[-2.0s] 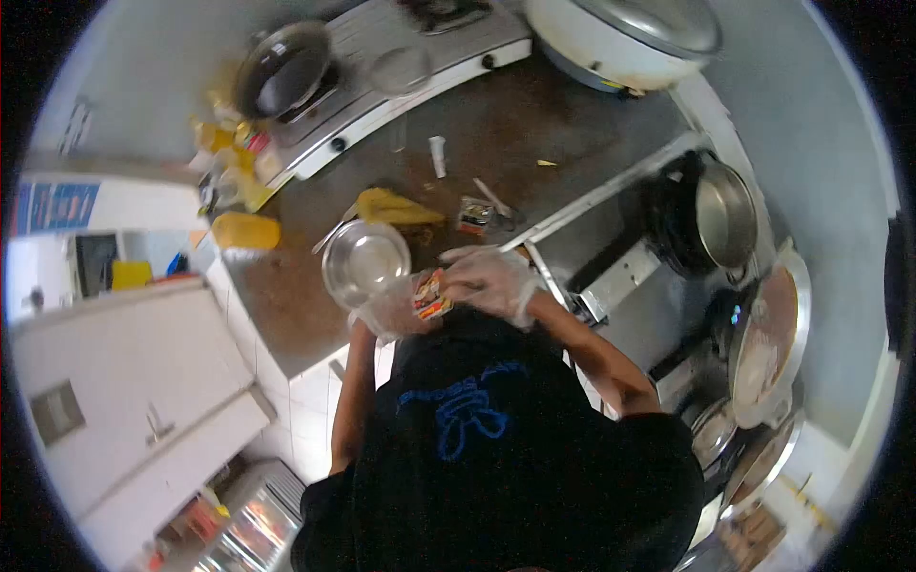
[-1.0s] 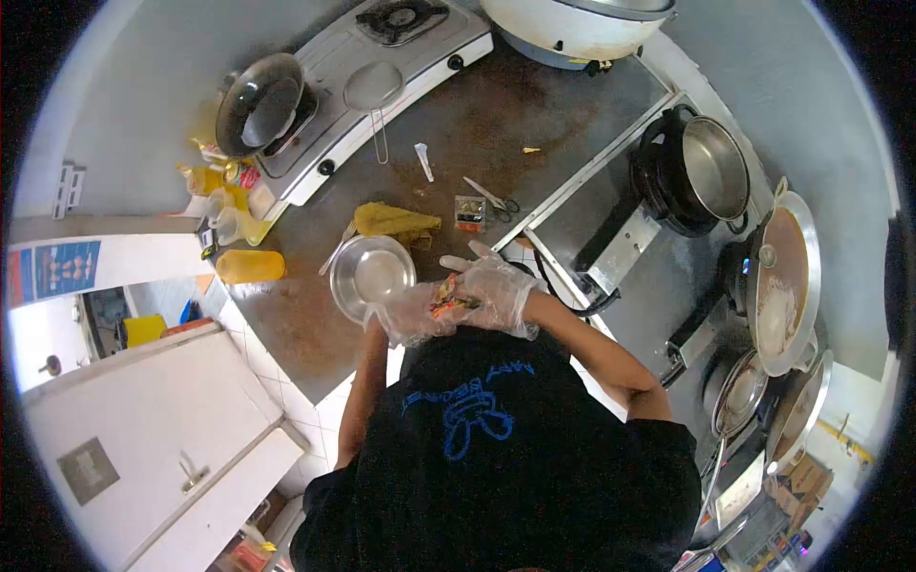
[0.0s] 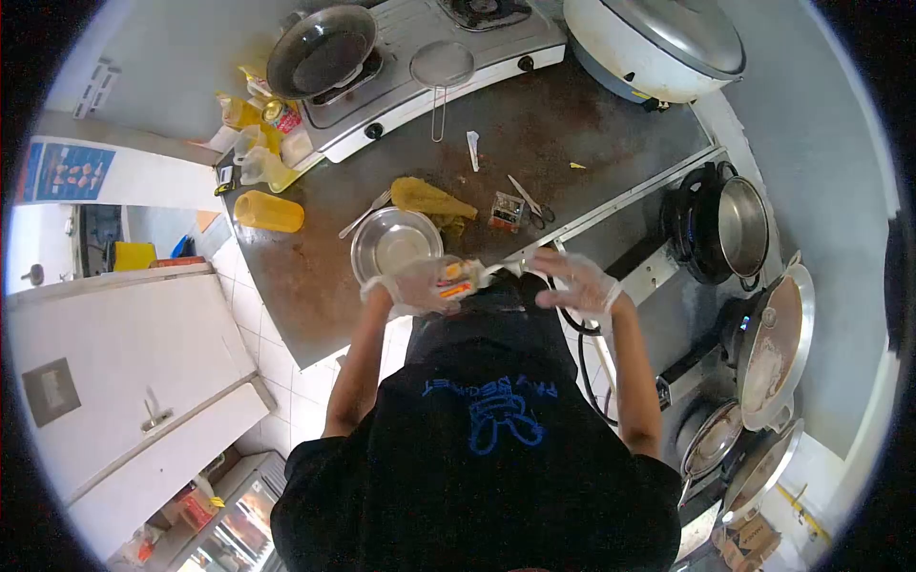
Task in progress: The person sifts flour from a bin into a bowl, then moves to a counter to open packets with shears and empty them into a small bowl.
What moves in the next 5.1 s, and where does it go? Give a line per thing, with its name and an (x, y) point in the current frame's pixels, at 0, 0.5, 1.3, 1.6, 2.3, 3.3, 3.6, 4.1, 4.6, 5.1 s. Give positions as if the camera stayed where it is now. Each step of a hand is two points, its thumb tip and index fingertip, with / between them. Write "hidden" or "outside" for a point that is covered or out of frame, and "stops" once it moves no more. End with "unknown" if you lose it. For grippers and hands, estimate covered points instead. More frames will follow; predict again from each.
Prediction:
orange and white instant noodle packet: (457, 279) (541, 277) (756, 231) (752, 222) (612, 177) (538, 136) stops
yellow dried noodle block: hidden (538, 281) (695, 238) (726, 228) (732, 223) stops
silver foil seasoning sachet: hidden (502, 213) (502, 213) (502, 213) (502, 213) (497, 225) (442, 299) (478, 273) (510, 250) (467, 294)
left hand: (453, 312)/(461, 264) (563, 312)/(556, 242) (578, 308)/(579, 286) (562, 302)/(559, 288) (558, 309)/(556, 303) (428, 310)/(420, 292) (444, 294)/(440, 273) (418, 284)/(420, 268) (401, 254)/(424, 236) (479, 276)/(477, 272)
right hand: (537, 296)/(530, 259) (572, 279)/(549, 264) (780, 238)/(775, 243) (768, 225)/(769, 224) (650, 192)/(640, 189) (503, 234)/(509, 229) (455, 292)/(461, 285) (536, 265)/(533, 261) (514, 258)/(518, 246) (534, 226)/(536, 220)

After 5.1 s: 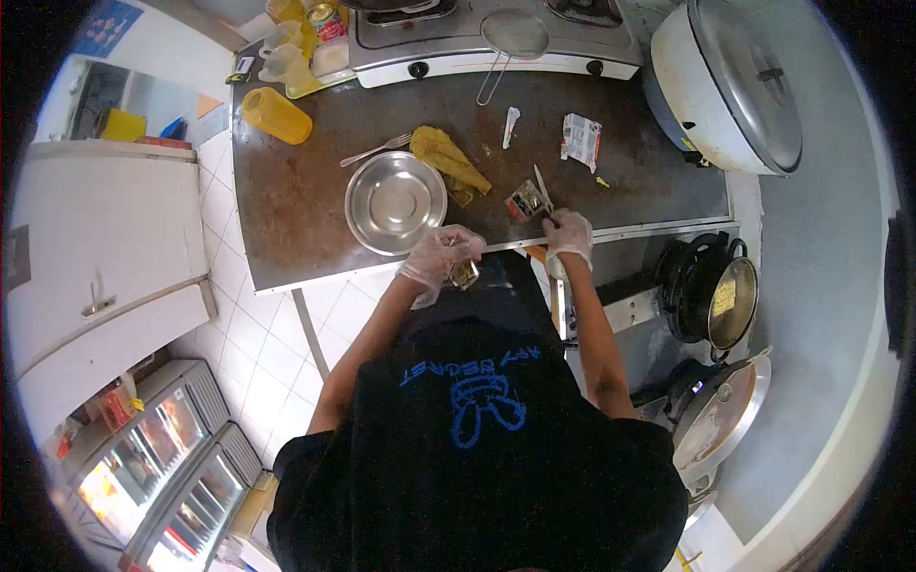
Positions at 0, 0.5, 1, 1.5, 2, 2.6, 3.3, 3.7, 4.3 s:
silver foil seasoning sachet: (464, 272) (450, 275) (436, 237) (440, 240) (460, 242) (458, 224) (385, 219) (377, 228) (387, 216)
black-handled kitchen shears: (548, 202) (559, 225) (508, 254) (497, 244) (500, 245) (543, 198) (467, 165) (513, 167) (507, 168)
left hand: (483, 258)/(480, 252) (459, 280)/(457, 271) (455, 248)/(450, 244) (455, 256)/(441, 240) (473, 255)/(456, 245) (469, 229)/(458, 219) (405, 222)/(401, 211) (395, 228)/(391, 220) (409, 218)/(404, 212)
right hand: (544, 224)/(548, 219) (561, 247)/(571, 242) (527, 293)/(548, 265) (518, 280)/(540, 258) (520, 268)/(533, 252) (542, 217)/(556, 213) (461, 182)/(479, 181) (520, 181)/(526, 177) (518, 173)/(513, 176)

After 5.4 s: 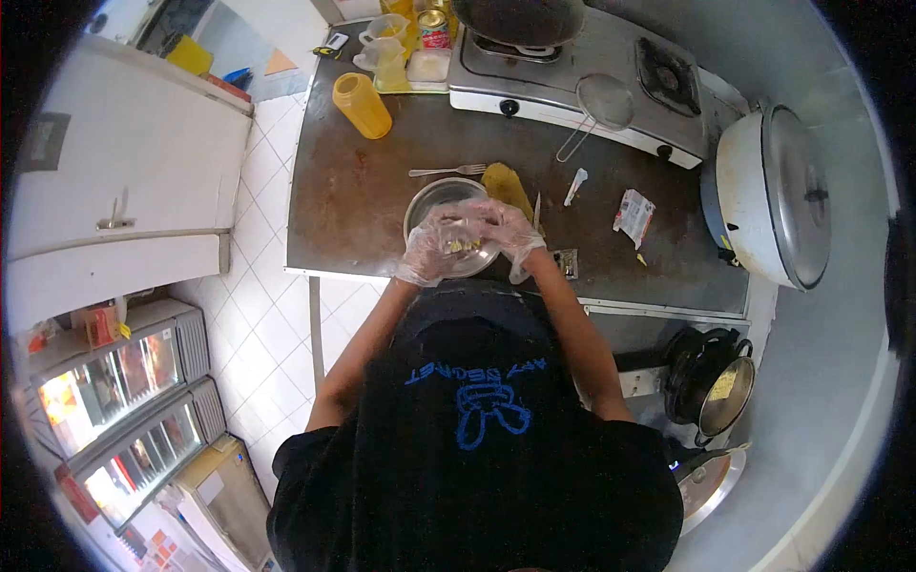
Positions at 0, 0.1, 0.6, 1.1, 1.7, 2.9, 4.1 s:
silver foil seasoning sachet: (459, 240) (455, 227) (448, 226) (444, 228) (448, 229) (428, 228) (362, 228)
left hand: (465, 247)/(471, 235) (454, 240)/(458, 225) (434, 233)/(437, 221) (432, 233)/(434, 228) (441, 232)/(443, 225) (425, 238)/(420, 232) (509, 239)/(516, 243)
right hand: (475, 228)/(469, 208) (469, 222)/(463, 202) (467, 216)/(458, 200) (469, 224)/(465, 212) (466, 227)/(462, 210) (522, 229)/(528, 207) (591, 275)/(590, 273)

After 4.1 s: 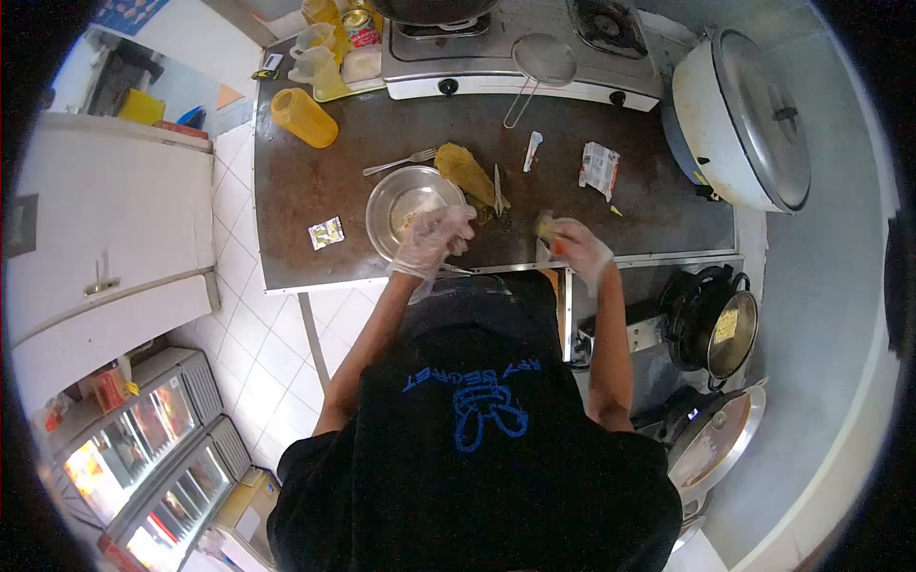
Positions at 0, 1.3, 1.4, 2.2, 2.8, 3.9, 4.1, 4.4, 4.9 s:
dark and orange sauce sachet: (547, 230) (456, 245) (451, 242) (454, 233) (458, 232) (481, 234) (495, 234) (519, 230) (535, 220)
black-handled kitchen shears: (499, 194) (500, 201) (508, 203) (507, 238) (502, 239) (510, 236) (519, 233) (545, 233) (577, 208)
left hand: (461, 215)/(471, 218) (466, 253)/(461, 243) (460, 250)/(454, 239) (464, 243)/(461, 231) (468, 248)/(463, 235) (493, 252)/(493, 240) (506, 250)/(506, 239) (534, 250)/(532, 240) (553, 239)/(546, 224)
right hand: (558, 235)/(558, 233) (500, 222)/(518, 222) (511, 224)/(523, 227) (540, 265)/(550, 241) (538, 263)/(551, 243) (538, 262)/(552, 243) (543, 259)/(559, 241) (562, 255)/(578, 241) (581, 235)/(590, 232)

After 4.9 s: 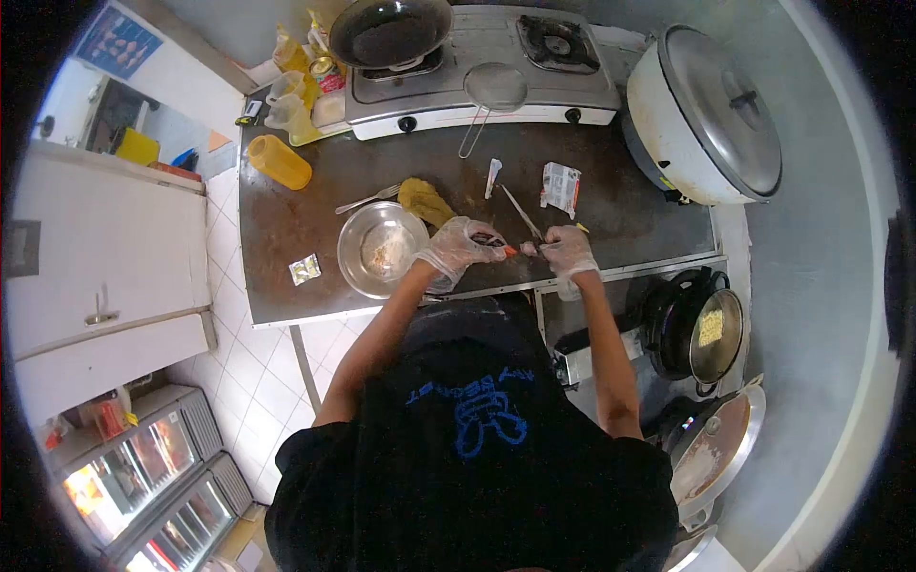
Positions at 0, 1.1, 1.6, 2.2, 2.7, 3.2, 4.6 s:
dark and orange sauce sachet: (492, 243) (381, 261) (381, 262) (390, 256) (396, 252) (395, 249) (376, 269)
black-handled kitchen shears: (532, 227) (514, 241) stops
left hand: (502, 258)/(497, 245) (381, 275)/(382, 276) (380, 275)/(383, 284) (382, 263)/(388, 275) (388, 283)/(389, 278) (392, 278)/(390, 273) (360, 289)/(366, 297)
right hand: (539, 254)/(549, 250) (395, 266)/(397, 270) (390, 258)/(396, 266) (392, 257)/(396, 263) (395, 262)/(398, 270) (395, 261)/(396, 267) (369, 268)/(381, 270)

